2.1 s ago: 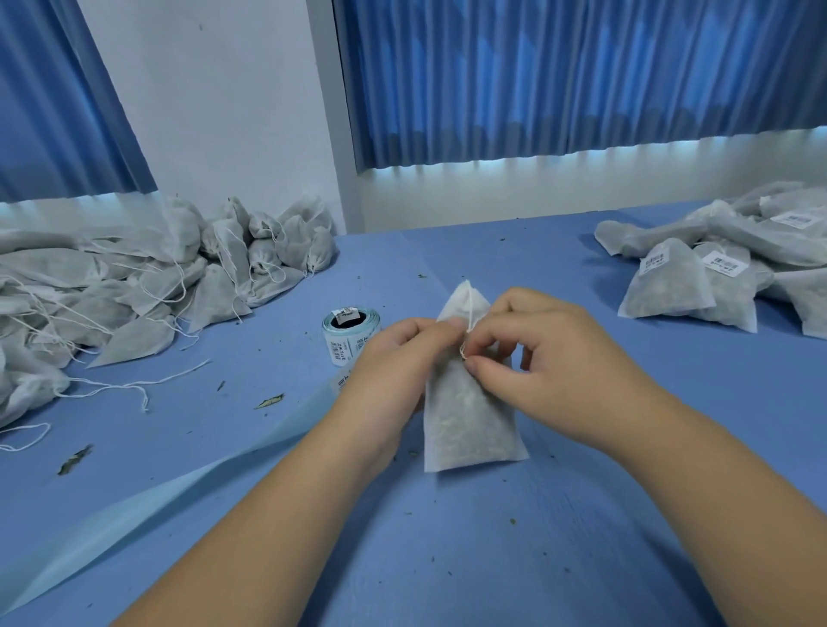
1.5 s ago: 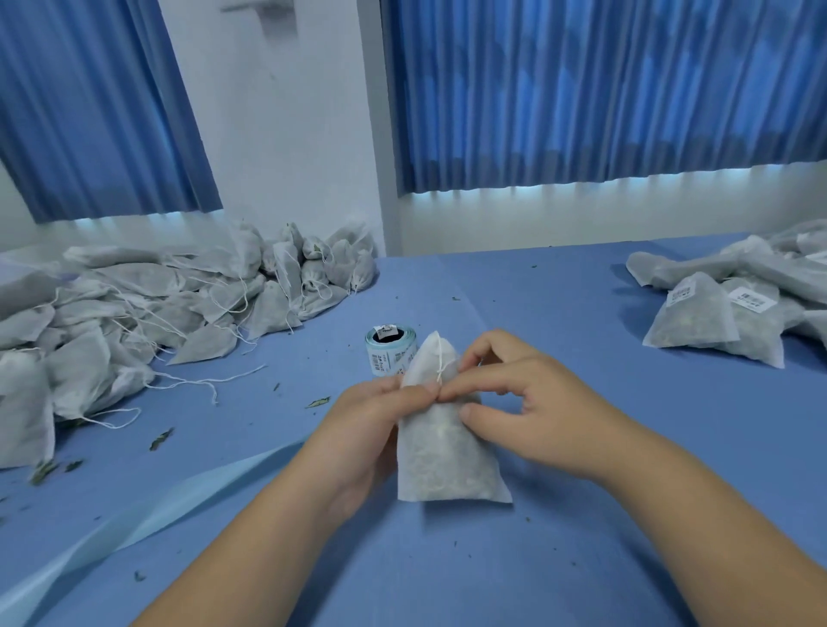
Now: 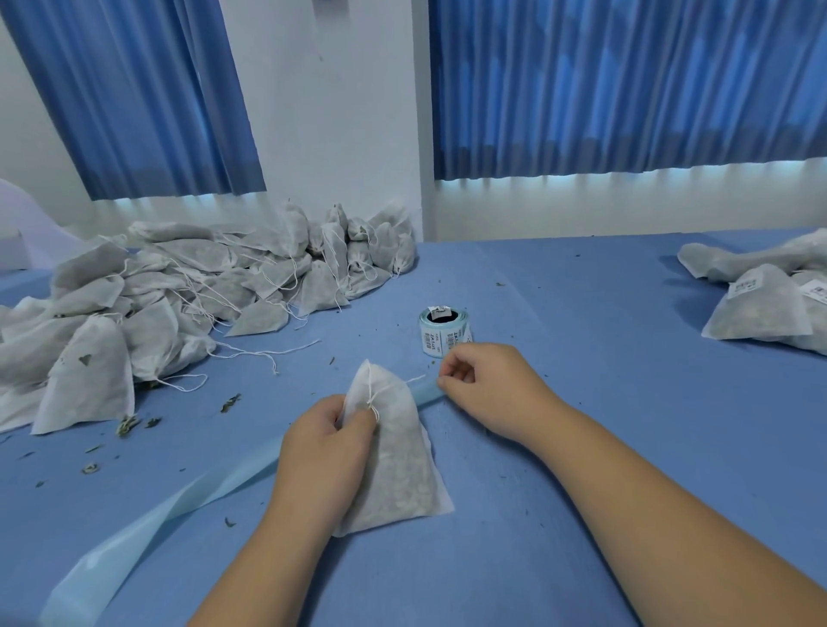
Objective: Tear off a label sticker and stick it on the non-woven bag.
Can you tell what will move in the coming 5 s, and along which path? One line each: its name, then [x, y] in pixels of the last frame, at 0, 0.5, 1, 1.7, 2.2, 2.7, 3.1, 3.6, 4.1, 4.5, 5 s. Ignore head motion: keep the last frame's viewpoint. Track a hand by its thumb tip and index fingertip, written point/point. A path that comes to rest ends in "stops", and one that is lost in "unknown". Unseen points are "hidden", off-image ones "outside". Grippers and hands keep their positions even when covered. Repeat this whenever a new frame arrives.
white non-woven drawstring bag: [393, 455] [393, 454] [390, 455] [386, 456] [380, 452] [437, 444] [499, 422] [494, 421] [498, 441] [482, 428] [496, 410]
white barcode label sticker: hidden hidden [456, 384] [464, 390] [495, 384] [494, 285] [483, 298] [487, 317] [501, 370] [496, 373] [502, 380]
left hand: [362, 406]/[357, 430] [362, 408]/[352, 438] [358, 411]/[350, 438] [353, 412]/[343, 434] [349, 409]/[346, 439] [430, 402]/[441, 406] [505, 353]/[501, 378] [497, 378]/[505, 375] [503, 396]/[513, 393] [484, 365]/[508, 380] [497, 357]/[511, 367]
right hand: [441, 379]/[441, 384] [455, 380]/[440, 384] [470, 381]/[456, 376] [482, 386]/[458, 382] [511, 377]/[494, 377] [515, 311]/[487, 291] [501, 322]/[478, 310] [509, 332]/[489, 326] [538, 365]/[511, 364] [529, 396]/[486, 375] [498, 390]/[516, 347]

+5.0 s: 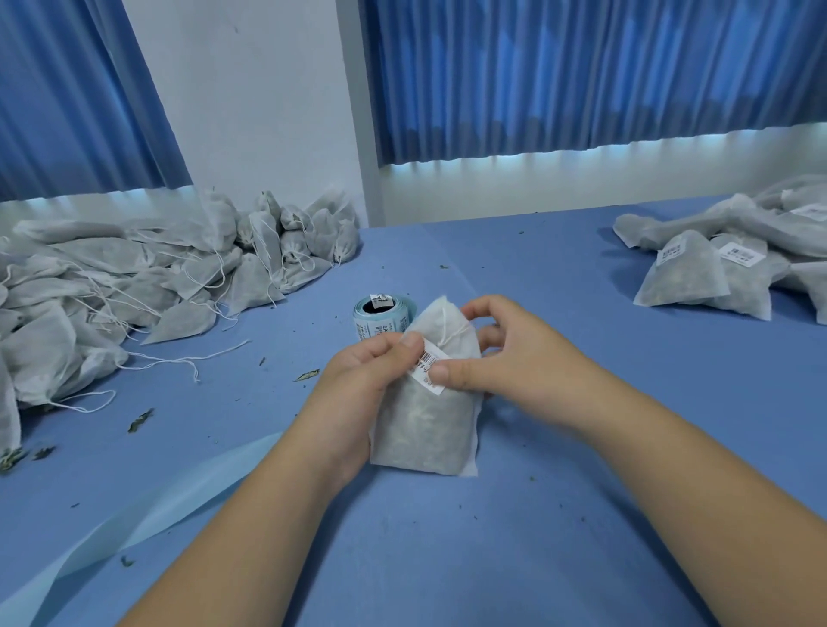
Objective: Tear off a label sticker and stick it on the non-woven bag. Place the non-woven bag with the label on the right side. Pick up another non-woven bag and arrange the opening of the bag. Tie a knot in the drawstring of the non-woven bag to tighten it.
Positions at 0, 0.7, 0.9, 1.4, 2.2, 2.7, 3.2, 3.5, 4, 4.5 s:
white non-woven drawstring bag: [430, 398] [483, 359] [515, 333] [646, 201] [643, 241] stops
white barcode label sticker: [429, 367] [492, 307] [526, 281] [665, 159] hidden hidden hidden hidden hidden hidden
white non-woven drawstring bag: [181, 323] [181, 323] [181, 323] [181, 323] [181, 323] [188, 313] [215, 300] [294, 256] [488, 295] [511, 334]
label roll with light blue backing strip: [382, 318] [382, 318] [382, 318] [382, 318] [382, 318] [364, 314] [365, 312] [371, 315] [376, 309] [376, 309]
left hand: [420, 344]/[440, 352] [484, 293]/[491, 311] [515, 268]/[521, 289] [568, 212]/[573, 231] [331, 299]/[337, 306] [200, 334]/[210, 325] [201, 335]/[212, 329] [260, 310]/[284, 275] [432, 294]/[451, 306] [490, 273]/[490, 253]
right hand: [424, 378]/[443, 331] [472, 317]/[467, 321] [516, 287]/[500, 297] [647, 238]/[650, 224] [401, 293]/[380, 288] [335, 320]/[339, 323] [335, 321]/[342, 323] [347, 305]/[353, 290] [500, 263]/[476, 210] [494, 305]/[495, 306]

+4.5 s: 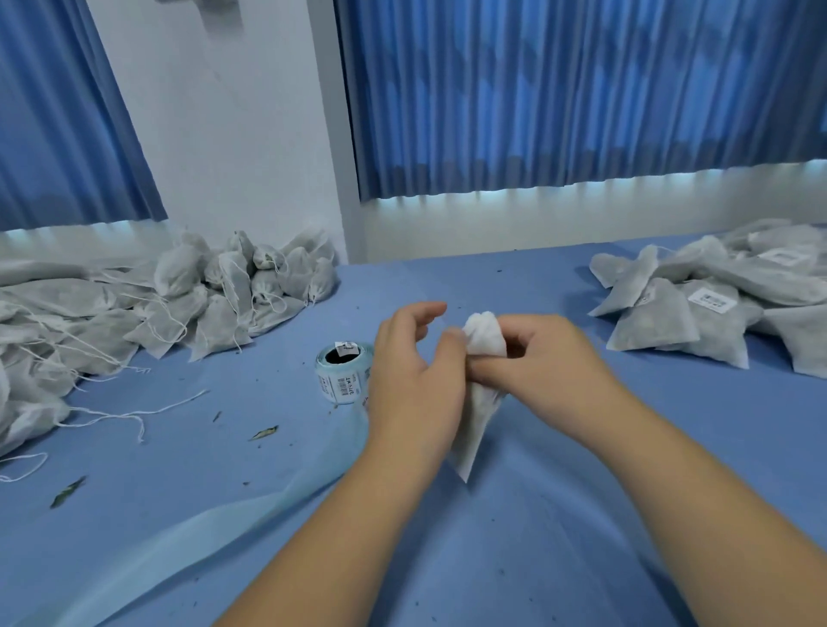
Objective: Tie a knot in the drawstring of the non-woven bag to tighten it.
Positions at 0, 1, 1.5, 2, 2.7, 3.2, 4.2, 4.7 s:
white non-woven drawstring bag: [477, 394] [434, 404] [430, 371] [419, 419] [402, 492] [407, 487] [404, 501] [403, 507]
left hand: [454, 328]/[454, 307] [414, 327]/[438, 332] [489, 349]/[467, 373] [473, 370]/[483, 379] [472, 380]/[490, 395] [449, 340]/[467, 339] [453, 364]/[456, 377] [454, 369]/[454, 381]
right hand: [460, 361]/[460, 362] [476, 333]/[466, 360] [483, 347]/[478, 362] [492, 356]/[493, 372] [495, 354]/[500, 363] [458, 358]/[443, 371] [463, 380]/[462, 395] [457, 367]/[464, 383]

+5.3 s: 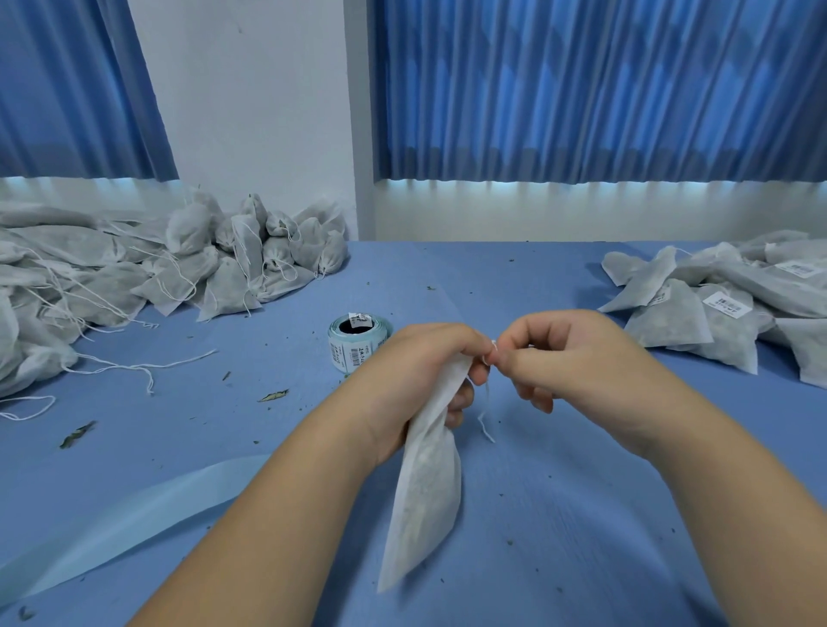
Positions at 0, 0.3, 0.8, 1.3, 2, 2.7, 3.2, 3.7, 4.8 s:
white non-woven drawstring bag: [428, 476] [427, 478] [430, 480] [438, 474] [441, 482] [440, 468] [440, 466] [447, 466] [439, 483]
left hand: [493, 361]/[490, 370] [492, 363]/[490, 375] [505, 366]/[493, 375] [499, 344]/[493, 359] [492, 345]/[491, 364] [489, 345]/[496, 363] [489, 343]/[487, 362] [482, 331]/[485, 358] [518, 343]/[515, 364]
right hand: [485, 363]/[495, 377] [493, 363]/[499, 377] [515, 371]/[509, 382] [491, 357]/[503, 345] [500, 359]/[493, 368] [497, 355]/[500, 376] [496, 345]/[500, 365] [488, 338]/[483, 353] [527, 349]/[523, 359]

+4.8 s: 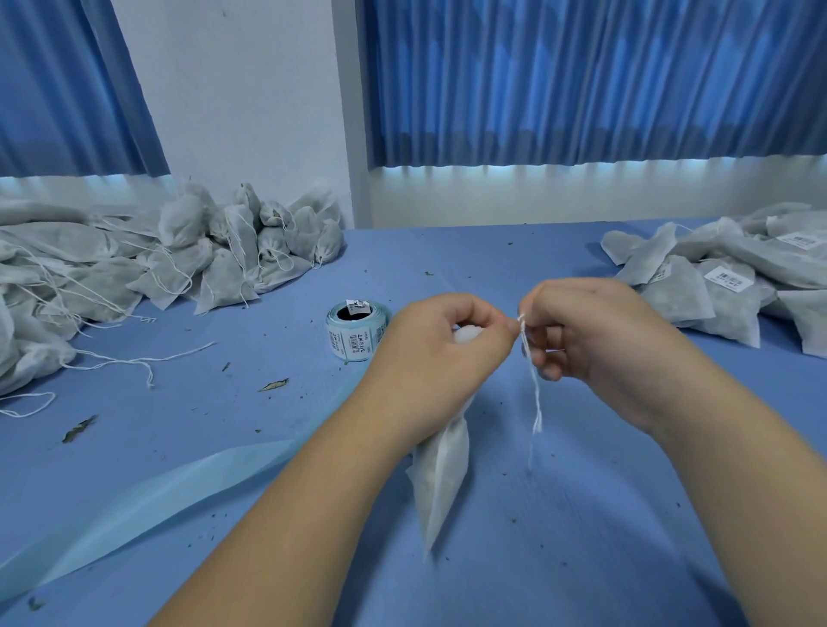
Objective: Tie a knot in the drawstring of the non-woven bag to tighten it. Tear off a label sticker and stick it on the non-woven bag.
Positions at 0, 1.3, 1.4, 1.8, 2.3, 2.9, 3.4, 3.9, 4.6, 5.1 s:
white non-woven drawstring bag: [441, 463] [438, 458] [437, 456] [440, 440] [464, 435] [483, 384] [480, 374] [380, 441] [293, 457] [299, 454]
left hand: [516, 321]/[515, 342] [491, 331]/[489, 345] [490, 325]/[488, 344] [500, 306]/[489, 325] [504, 317]/[512, 344] [476, 313]/[466, 346] [476, 312]/[497, 338] [346, 364]/[330, 401] [266, 380]/[246, 422] [268, 384]/[244, 427]
right hand: [526, 327]/[522, 337] [501, 335]/[511, 338] [509, 330]/[518, 327] [541, 293]/[572, 305] [576, 273]/[609, 288] [485, 340]/[483, 347] [488, 335]/[461, 335] [447, 357]/[429, 354] [337, 375]/[320, 351] [343, 374]/[342, 382]

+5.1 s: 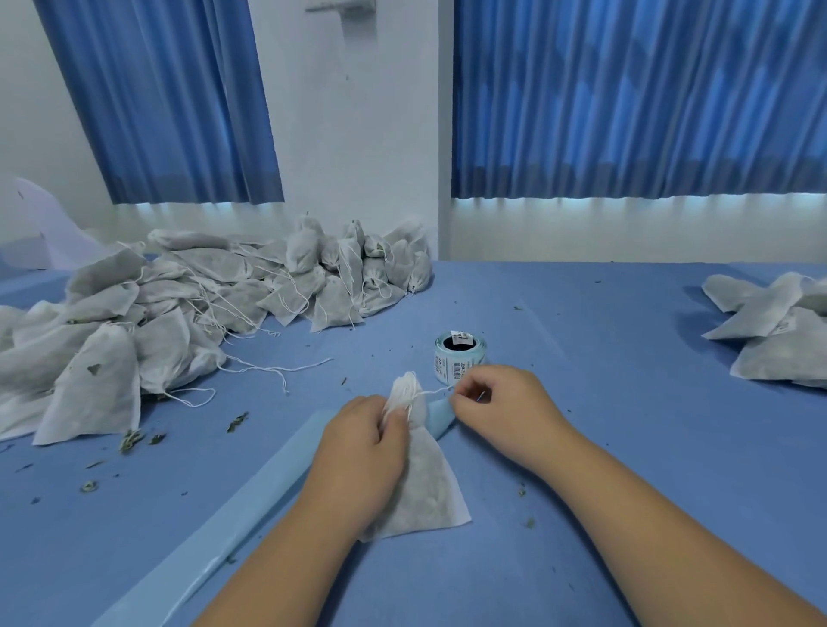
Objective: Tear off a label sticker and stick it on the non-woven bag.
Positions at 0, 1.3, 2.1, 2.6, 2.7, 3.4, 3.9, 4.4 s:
white non-woven drawstring bag: [421, 468] [424, 476] [415, 470] [407, 469] [404, 469] [507, 439] [511, 450] [498, 456]
white barcode label sticker: hidden hidden [470, 411] [491, 418] [502, 413] [535, 305] [515, 331] [524, 393]
left hand: [395, 402]/[378, 438] [404, 405]/[388, 441] [386, 403]/[370, 439] [375, 401]/[359, 440] [372, 402]/[358, 440] [509, 371]/[499, 400] [527, 401]/[516, 415] [521, 414]/[526, 422]
right hand: [454, 400]/[456, 407] [463, 411]/[465, 419] [488, 412]/[473, 391] [510, 420]/[496, 409] [522, 417]/[507, 409] [538, 335]/[522, 315] [523, 356]/[508, 343] [553, 394]/[526, 394]

